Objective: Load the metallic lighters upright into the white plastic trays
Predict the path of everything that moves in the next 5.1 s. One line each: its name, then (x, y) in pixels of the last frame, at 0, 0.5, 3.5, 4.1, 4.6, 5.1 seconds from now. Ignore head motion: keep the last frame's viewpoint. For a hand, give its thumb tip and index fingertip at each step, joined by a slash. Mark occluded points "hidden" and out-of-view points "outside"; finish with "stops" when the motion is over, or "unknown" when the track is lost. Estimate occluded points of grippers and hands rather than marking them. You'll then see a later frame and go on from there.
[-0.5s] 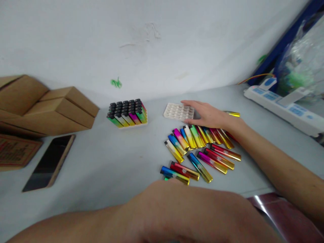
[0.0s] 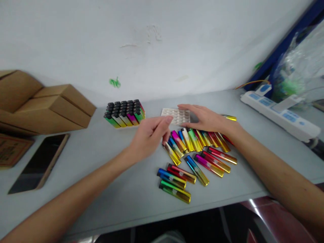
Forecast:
white and gold lighter: (187, 140) (187, 140) (186, 118) (183, 115) (191, 110) (193, 111)
left hand: (173, 118)/(167, 139) (171, 125)/(171, 111) unknown
right hand: (183, 126)/(177, 108) (189, 116)/(188, 113) (180, 114)/(179, 110) (182, 117)/(176, 113) (180, 110)/(192, 118) (183, 112)/(194, 118)

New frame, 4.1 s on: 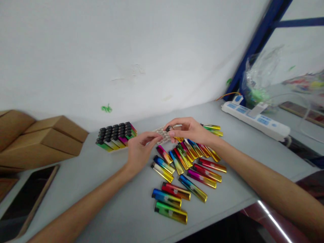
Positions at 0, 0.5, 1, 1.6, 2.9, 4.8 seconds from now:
white and gold lighter: (171, 133) (178, 127) (180, 127) (170, 128) (159, 129) (159, 128)
magenta and gold lighter: (165, 155) (165, 155) (165, 155) (165, 155) (165, 155) (160, 143)
left hand: (162, 137)/(160, 138) (156, 135)/(157, 129) (165, 140)/(158, 128) (168, 144)/(161, 132) (168, 145)/(160, 128) unknown
right hand: (169, 135)/(164, 131) (168, 128)/(181, 134) (171, 129)/(182, 133) (166, 128)/(163, 124) (158, 130)/(156, 127) (162, 147)/(155, 140)

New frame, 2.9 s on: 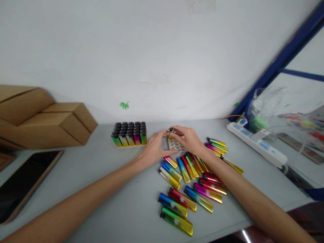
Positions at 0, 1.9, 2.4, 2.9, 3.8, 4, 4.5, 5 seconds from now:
white plastic tray: (175, 143) (185, 144) (185, 144) (185, 144) (185, 144) (185, 144) (181, 145) (179, 147)
magenta and gold lighter: (171, 161) (173, 147) (177, 147) (185, 150) (195, 136) (192, 131) (180, 135) (177, 135)
right hand: (170, 134)/(168, 131) (174, 152)/(169, 144) (174, 153)/(166, 141) (175, 152)/(178, 155) (185, 134)/(191, 139) (184, 134)/(185, 129) (177, 139)/(177, 132) (172, 137)/(177, 134)

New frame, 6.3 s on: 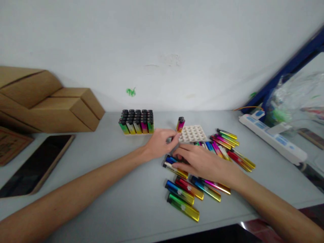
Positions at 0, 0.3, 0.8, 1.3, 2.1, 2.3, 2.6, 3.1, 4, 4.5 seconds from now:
blue and gold lighter: (173, 161) (174, 161) (190, 137) (205, 130) (198, 123) (197, 124) (190, 126) (184, 128) stops
right hand: (174, 167)/(176, 161) (175, 164)/(175, 164) (194, 134)/(185, 137) (201, 119)/(204, 137) (199, 115)/(189, 121) (196, 119)/(192, 120) (189, 124)/(189, 120) (185, 130)/(183, 125) (182, 130)/(190, 125) (167, 172)/(171, 164)

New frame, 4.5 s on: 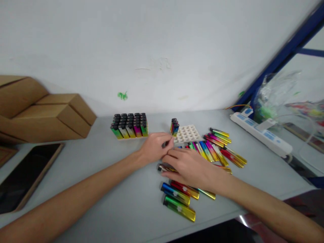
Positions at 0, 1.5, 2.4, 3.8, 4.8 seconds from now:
white plastic tray: (186, 134) (182, 135) (183, 139) (185, 132) (180, 129)
white and gold lighter: (166, 168) (191, 132) (179, 130) (173, 130) (173, 130)
left hand: (172, 139)/(171, 146) (173, 138)/(172, 145) (172, 139)/(170, 146) (174, 137)/(168, 140) (178, 143)/(170, 117)
right hand: (163, 175)/(167, 166) (188, 126)/(193, 139) (177, 132)/(180, 127) (185, 141)/(187, 137) (180, 155)/(186, 147)

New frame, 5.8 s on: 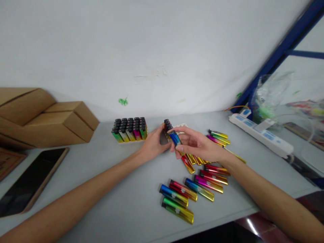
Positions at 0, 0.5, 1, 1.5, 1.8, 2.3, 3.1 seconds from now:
blue and gold lighter: (176, 139) (188, 135) (190, 134) (191, 133) (192, 132) (186, 128) (175, 137)
right hand: (179, 149)/(170, 137) (184, 125)/(189, 143) (185, 126)/(190, 141) (186, 125)/(189, 139) (187, 125)/(191, 139) (183, 126)/(175, 126) (176, 138)/(175, 133)

